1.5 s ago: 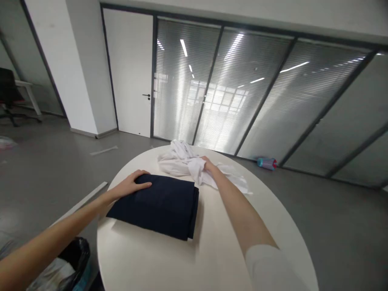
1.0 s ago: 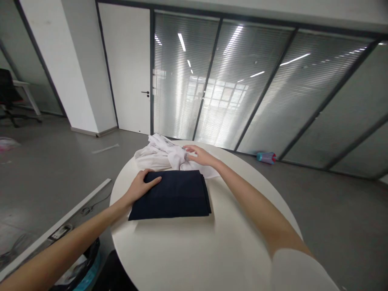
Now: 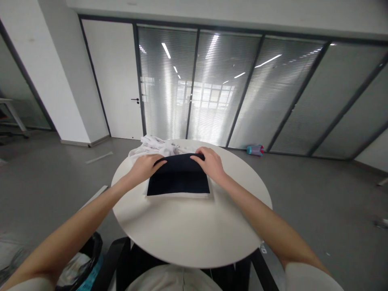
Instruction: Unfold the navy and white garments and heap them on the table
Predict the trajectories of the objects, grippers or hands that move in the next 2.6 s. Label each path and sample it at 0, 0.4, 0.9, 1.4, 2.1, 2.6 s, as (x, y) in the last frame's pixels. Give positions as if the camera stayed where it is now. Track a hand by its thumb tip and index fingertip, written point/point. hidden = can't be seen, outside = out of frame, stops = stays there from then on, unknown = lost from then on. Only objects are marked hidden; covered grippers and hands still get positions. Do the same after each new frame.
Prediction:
navy garment: (178, 174) (181, 137) (196, 218) (194, 212) (191, 213) (188, 213)
left hand: (167, 160)/(164, 162) (161, 81)/(171, 89) (174, 154)/(173, 155) (175, 145)/(181, 145) (151, 178)/(147, 178) (172, 179)/(170, 171)
right hand: (191, 155)/(194, 154) (226, 79)/(221, 92) (196, 155)/(200, 157) (193, 177)/(198, 175) (236, 176)/(239, 176) (191, 172)/(192, 176)

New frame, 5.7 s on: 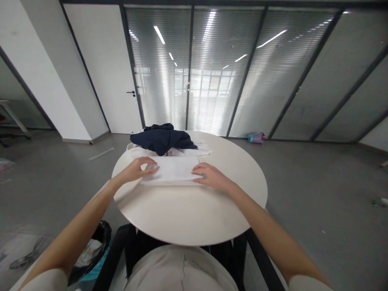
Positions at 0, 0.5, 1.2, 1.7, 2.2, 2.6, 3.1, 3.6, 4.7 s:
white shirt: (172, 169) (173, 143) (181, 195) (184, 199) (184, 201) (186, 206) (185, 205) (182, 195) (183, 196)
left hand: (156, 170)/(156, 166) (148, 130)/(144, 124) (169, 146)/(169, 138) (180, 172)/(181, 173) (170, 164)/(160, 165) (120, 181)/(112, 186) (165, 182)/(164, 181) (86, 120)/(82, 121) (130, 147)/(139, 144)
right hand: (194, 180)/(191, 176) (205, 115)/(201, 119) (188, 141)/(191, 139) (183, 180)/(180, 175) (189, 172)/(192, 173) (230, 177)/(233, 179) (191, 182)/(188, 180) (247, 120)/(248, 121) (207, 160)/(203, 162)

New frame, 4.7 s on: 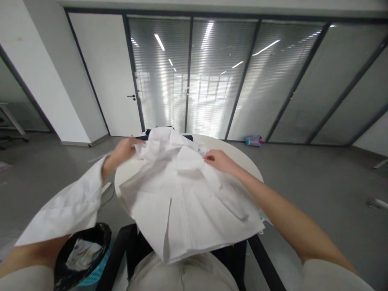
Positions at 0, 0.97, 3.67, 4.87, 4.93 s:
white shirt: (185, 194) (183, 196) (173, 145) (158, 138) (158, 138)
white shirt: hidden hidden (177, 174) (192, 180) (192, 184)
left hand: (135, 148)/(143, 145) (162, 162)/(160, 151) (171, 140)/(160, 135) (166, 153)/(165, 141) (169, 159)/(169, 149)
right hand: (208, 160)/(203, 162) (186, 151)/(184, 153) (191, 178)/(191, 171) (201, 143)/(200, 141) (198, 153)/(198, 151)

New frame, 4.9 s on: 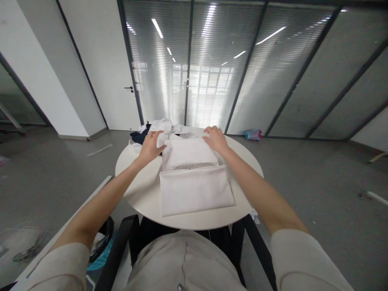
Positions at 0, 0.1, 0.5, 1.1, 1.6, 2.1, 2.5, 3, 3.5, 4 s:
white shirt: (193, 174) (193, 178) (197, 191) (189, 191) (188, 192) (186, 191) (188, 197) (182, 204) (185, 202) (193, 196)
left hand: (166, 147)/(165, 135) (170, 153)/(170, 143) (176, 172)/(175, 174) (116, 188)/(115, 181) (166, 197)/(169, 194) (136, 230)/(142, 222) (167, 183)/(166, 168) (99, 188)/(104, 196) (132, 186)/(138, 181) (170, 183)/(173, 179)
right hand: (202, 137)/(201, 135) (199, 147)/(199, 145) (209, 177)/(203, 179) (264, 167)/(261, 170) (198, 171)/(195, 175) (205, 142)/(205, 141) (195, 169)/(198, 167) (183, 183)/(177, 172) (179, 168)/(181, 170) (234, 133)/(231, 134)

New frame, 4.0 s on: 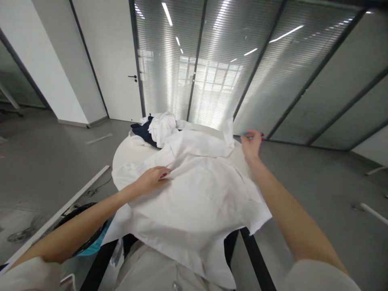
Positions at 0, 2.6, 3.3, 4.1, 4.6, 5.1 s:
navy garment: (143, 132) (150, 135) (148, 137) (148, 137) (148, 135) (152, 128)
white shirt: (191, 194) (168, 130) (168, 134) (172, 134) (167, 131) (168, 125)
left hand: (169, 179)/(172, 175) (149, 127)/(150, 133) (152, 131)/(152, 137) unknown
right hand: (240, 133)/(237, 133) (173, 128)/(172, 119) (158, 118)/(162, 118) (190, 141)/(198, 138) (181, 133)/(184, 129) (211, 143)/(211, 150)

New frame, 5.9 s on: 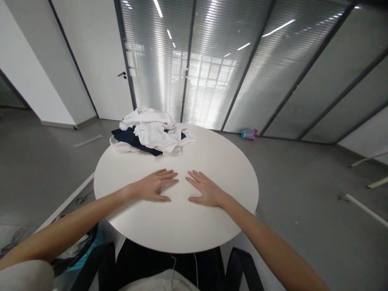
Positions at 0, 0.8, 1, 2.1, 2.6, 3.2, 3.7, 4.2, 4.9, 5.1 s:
navy garment: (133, 140) (133, 140) (133, 140) (133, 140) (138, 143) (139, 139) (137, 139) (141, 143) (133, 134) (132, 131)
white shirt: (155, 130) (155, 130) (155, 130) (155, 130) (154, 130) (160, 133) (160, 132) (164, 132) (161, 130) (161, 130)
left hand: (169, 202)/(181, 181) (168, 202)/(179, 182) (168, 202)/(179, 181) (140, 138)/(137, 145) (133, 138)/(130, 134) (131, 136)/(129, 134) (131, 123)/(130, 119) (150, 120)/(151, 115) (126, 130)/(125, 131) (121, 126)/(121, 126)
right hand: (188, 201)/(185, 178) (188, 201)/(185, 178) (189, 201)/(185, 179) (191, 147)/(198, 155) (133, 127)/(137, 115) (146, 124)/(145, 121) (148, 132)/(152, 125) (181, 122)/(178, 121) (138, 146)/(134, 141) (144, 136)/(140, 134)

